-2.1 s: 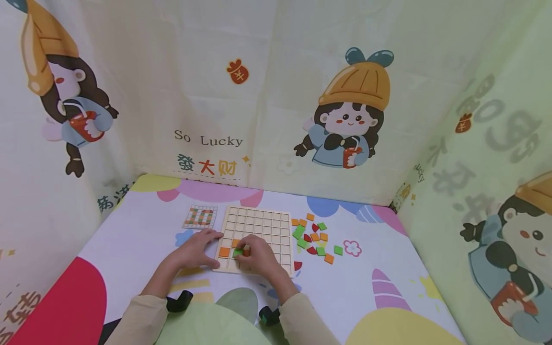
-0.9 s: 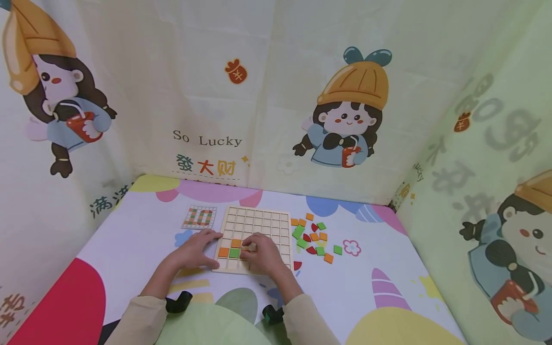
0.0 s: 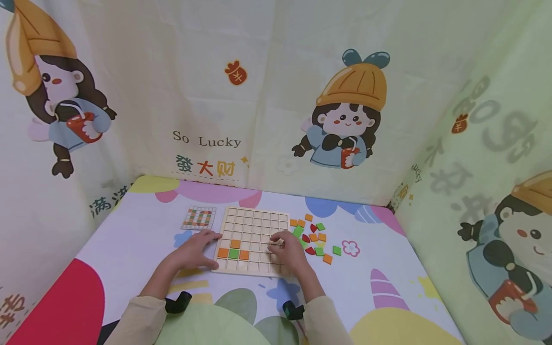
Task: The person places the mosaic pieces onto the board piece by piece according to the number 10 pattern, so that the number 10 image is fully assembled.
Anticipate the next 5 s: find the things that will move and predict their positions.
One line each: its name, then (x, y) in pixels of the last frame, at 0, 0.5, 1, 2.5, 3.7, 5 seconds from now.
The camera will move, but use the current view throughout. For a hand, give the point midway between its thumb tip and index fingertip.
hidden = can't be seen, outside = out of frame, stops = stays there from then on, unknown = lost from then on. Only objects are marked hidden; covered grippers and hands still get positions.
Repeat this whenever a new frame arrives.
green square mosaic tile: (304, 244) (303, 245) (302, 245) (294, 242) (269, 242) (250, 239)
right hand: (267, 246) (283, 244) (295, 244) (292, 245) (267, 244) (248, 240)

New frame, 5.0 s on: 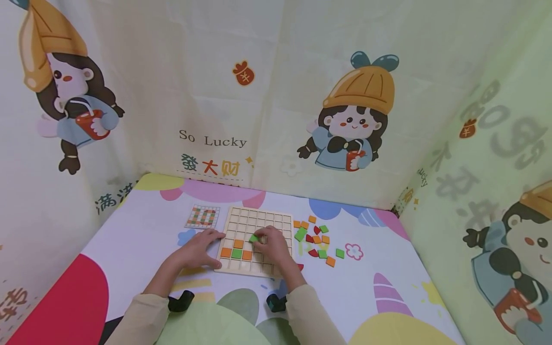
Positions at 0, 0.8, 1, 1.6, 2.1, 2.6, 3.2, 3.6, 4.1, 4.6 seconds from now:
green square mosaic tile: (254, 240) (244, 235) stops
right hand: (251, 240) (242, 238) (240, 238) (238, 241) (238, 239) (244, 236) (266, 235) (283, 236) (301, 239) (313, 241)

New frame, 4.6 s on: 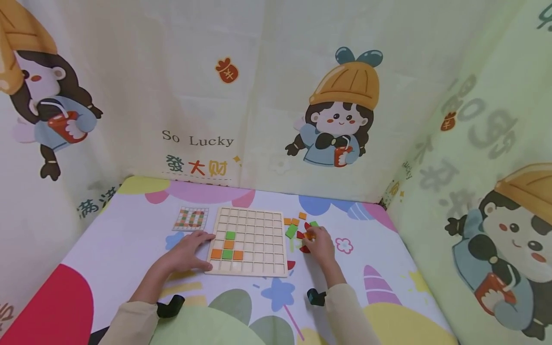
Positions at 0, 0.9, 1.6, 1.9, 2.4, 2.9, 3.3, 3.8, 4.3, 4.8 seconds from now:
orange square mosaic tile: (309, 235) (307, 236) (289, 232) (279, 232) (267, 231) (255, 230) (246, 230) (243, 230) (238, 229) (236, 228)
right hand: (304, 237) (305, 238) (287, 233) (276, 233) (263, 232) (252, 231) (243, 231) (240, 232) (236, 230) (237, 228)

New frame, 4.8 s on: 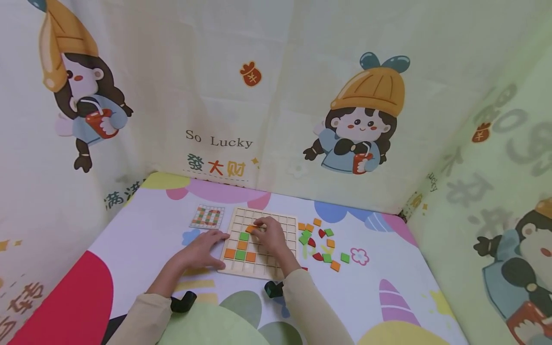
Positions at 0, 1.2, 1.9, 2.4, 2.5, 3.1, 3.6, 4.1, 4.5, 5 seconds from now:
green square mosaic tile: (304, 240) (304, 240) (304, 240) (304, 239) (304, 239) (304, 238) (303, 240) (303, 240) (304, 238) (292, 234)
right hand: (250, 229) (248, 228) (266, 230) (280, 232) (283, 233) (300, 239) (302, 242) (302, 243) (304, 241) (290, 237)

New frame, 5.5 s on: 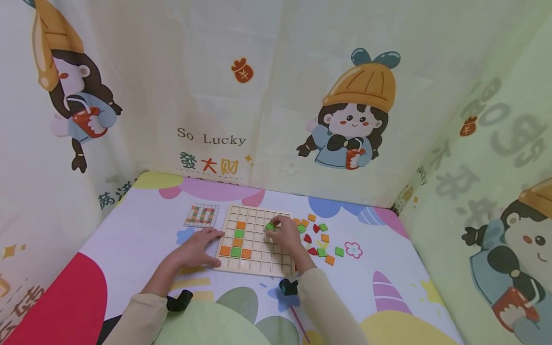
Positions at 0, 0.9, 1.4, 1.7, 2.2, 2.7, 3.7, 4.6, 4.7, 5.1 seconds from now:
green square mosaic tile: (270, 226) (243, 229) (239, 227) (241, 223) (243, 218) stops
right hand: (268, 229) (241, 231) (237, 229) (239, 226) (242, 221) (241, 220) (254, 218) (290, 222) stops

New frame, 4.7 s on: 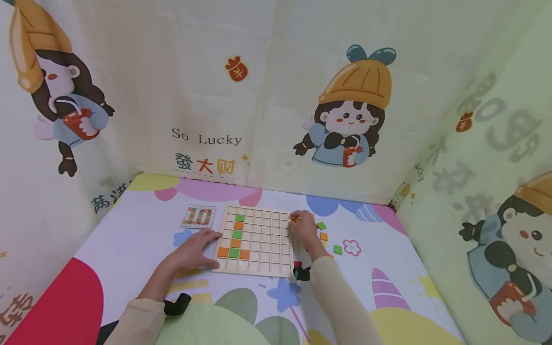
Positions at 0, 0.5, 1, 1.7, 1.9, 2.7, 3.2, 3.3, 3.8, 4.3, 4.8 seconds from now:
orange square mosaic tile: (294, 220) (295, 221) (296, 223) (280, 222) (273, 223) (243, 225) (239, 223) (239, 223) (237, 219) (230, 217) (230, 217)
right hand: (289, 221) (292, 222) (294, 224) (277, 223) (270, 224) (239, 226) (238, 225) (238, 225) (236, 220) (230, 219) (231, 218)

